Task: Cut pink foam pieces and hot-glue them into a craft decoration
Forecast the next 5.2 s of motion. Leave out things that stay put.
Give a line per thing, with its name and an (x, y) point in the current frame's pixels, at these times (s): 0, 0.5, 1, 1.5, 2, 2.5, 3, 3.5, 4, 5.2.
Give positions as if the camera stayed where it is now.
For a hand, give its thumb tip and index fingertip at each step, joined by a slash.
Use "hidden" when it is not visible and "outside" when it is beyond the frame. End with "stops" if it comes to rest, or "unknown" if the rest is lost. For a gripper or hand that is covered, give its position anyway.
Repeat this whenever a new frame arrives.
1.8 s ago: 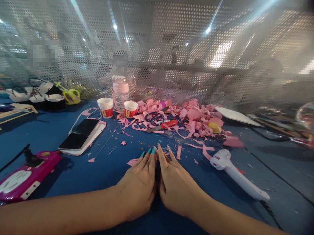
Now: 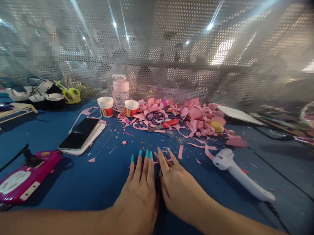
rolled pink foam piece: (155, 163) (151, 167) (152, 169) (150, 163) (153, 158) (155, 155) (154, 153) stops
left hand: (152, 196)/(155, 164) (151, 204)/(155, 173) (155, 204)/(160, 176) (154, 198)/(155, 160) (154, 189)/(150, 149) (165, 191)/(153, 147) (168, 169)/(150, 140) (161, 165)/(151, 138) (163, 164)/(152, 134) (164, 171)/(154, 136)
right hand: (163, 181)/(156, 154) (164, 184)/(157, 158) (162, 185)/(155, 165) (165, 178)/(158, 147) (164, 174)/(154, 142) (161, 162)/(154, 140) (159, 155)/(153, 137) (160, 160)/(154, 138) (160, 161)/(157, 134) (160, 162)/(155, 132)

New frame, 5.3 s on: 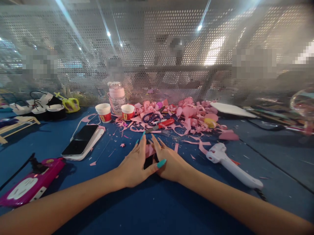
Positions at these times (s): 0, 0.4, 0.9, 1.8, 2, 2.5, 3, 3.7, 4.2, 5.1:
rolled pink foam piece: (150, 150) (150, 150) (151, 150) (152, 150) (152, 150) (147, 150) (139, 149) (147, 154) stops
left hand: (158, 165)/(146, 136) (158, 164)/(146, 135) (160, 169)/(151, 140) (162, 176)/(152, 138) (163, 177)/(153, 139) (150, 153)/(146, 134) (142, 135)/(142, 129) (143, 151)/(149, 137) (143, 152)/(150, 141) (141, 153)/(150, 141)
right hand: (156, 161)/(150, 134) (156, 161)/(150, 134) (157, 162)/(150, 136) (157, 162)/(150, 139) (157, 162)/(151, 141) (156, 161)/(150, 148) (156, 159)/(151, 145) (155, 146)/(154, 148) (157, 150)/(154, 144) (161, 154)/(152, 141)

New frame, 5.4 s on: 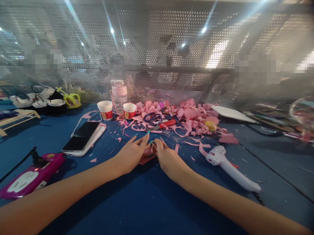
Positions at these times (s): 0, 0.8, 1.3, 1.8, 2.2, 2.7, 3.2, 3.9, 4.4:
left hand: (141, 153)/(150, 139) (143, 153)/(149, 134) (139, 153)/(153, 137) (145, 151)/(146, 129) (140, 153)/(150, 138) (139, 157)/(151, 137) (139, 157)/(151, 135) (140, 155)/(151, 141) (144, 153)/(152, 142)

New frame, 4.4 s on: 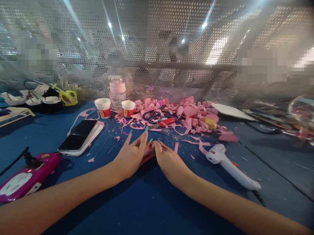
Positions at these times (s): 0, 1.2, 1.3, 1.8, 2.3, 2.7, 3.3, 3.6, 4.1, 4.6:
left hand: (143, 152)/(151, 141) (138, 157)/(151, 135) (137, 158)/(149, 135) (140, 157)/(150, 134) (141, 161)/(151, 140) (147, 162)/(152, 141) (146, 164)/(150, 142) (149, 170)/(151, 146) (152, 177)/(150, 148) (152, 176)/(150, 140)
right hand: (163, 156)/(152, 145) (166, 160)/(154, 149) (167, 159)/(153, 147) (166, 155)/(154, 142) (167, 159)/(154, 144) (165, 158)/(153, 145) (166, 162)/(153, 146) stops

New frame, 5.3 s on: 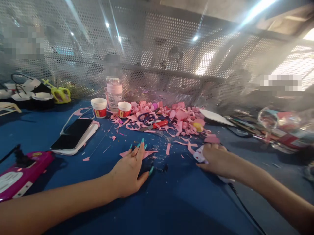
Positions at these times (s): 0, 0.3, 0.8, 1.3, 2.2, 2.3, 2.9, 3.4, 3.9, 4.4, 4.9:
white hot glue gun: (209, 161) (205, 156) (184, 147) (174, 151) (181, 150) (181, 151) (168, 136) (184, 154) (198, 159) stops
curved pink foam offcut: (191, 149) (189, 151) (174, 136) (163, 141) (170, 142) (171, 142) (158, 129) (180, 146) stops
right hand: (202, 160)/(206, 150) (203, 162)/(208, 160) (175, 151)/(177, 159) (166, 156)/(171, 162) (173, 157)/(179, 158) (173, 157)/(180, 158) (163, 141)/(172, 139) (169, 154)/(183, 133) (148, 174)/(156, 138) (148, 178)/(155, 139) (149, 180)/(155, 140)

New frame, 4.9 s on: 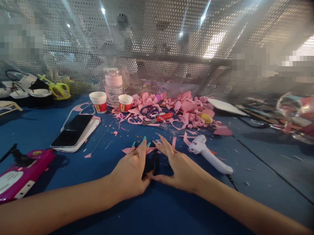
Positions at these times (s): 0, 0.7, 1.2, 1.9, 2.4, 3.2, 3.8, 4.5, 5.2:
rolled pink foam piece: (146, 150) (146, 151) (141, 151) (142, 151) (140, 150) stops
white hot glue gun: (207, 154) (207, 154) (207, 154) (207, 154) (207, 154) (207, 148) (163, 163) (147, 170) (156, 171)
curved pink foam offcut: (187, 140) (187, 140) (187, 140) (187, 140) (187, 140) (188, 143) (154, 166) (135, 182) (143, 182)
left hand: (148, 172)/(147, 139) (148, 174)/(149, 137) (139, 136)/(140, 124) (160, 149)/(170, 125) (156, 150)/(171, 132) (155, 150)/(169, 134) stops
right hand: (154, 178)/(159, 135) (154, 179)/(157, 136) (154, 179)/(158, 135) (155, 178)/(160, 136) (155, 175)/(160, 137) (206, 152)/(210, 158) (169, 169)/(166, 169) (154, 175)/(150, 168) (163, 174)/(161, 171)

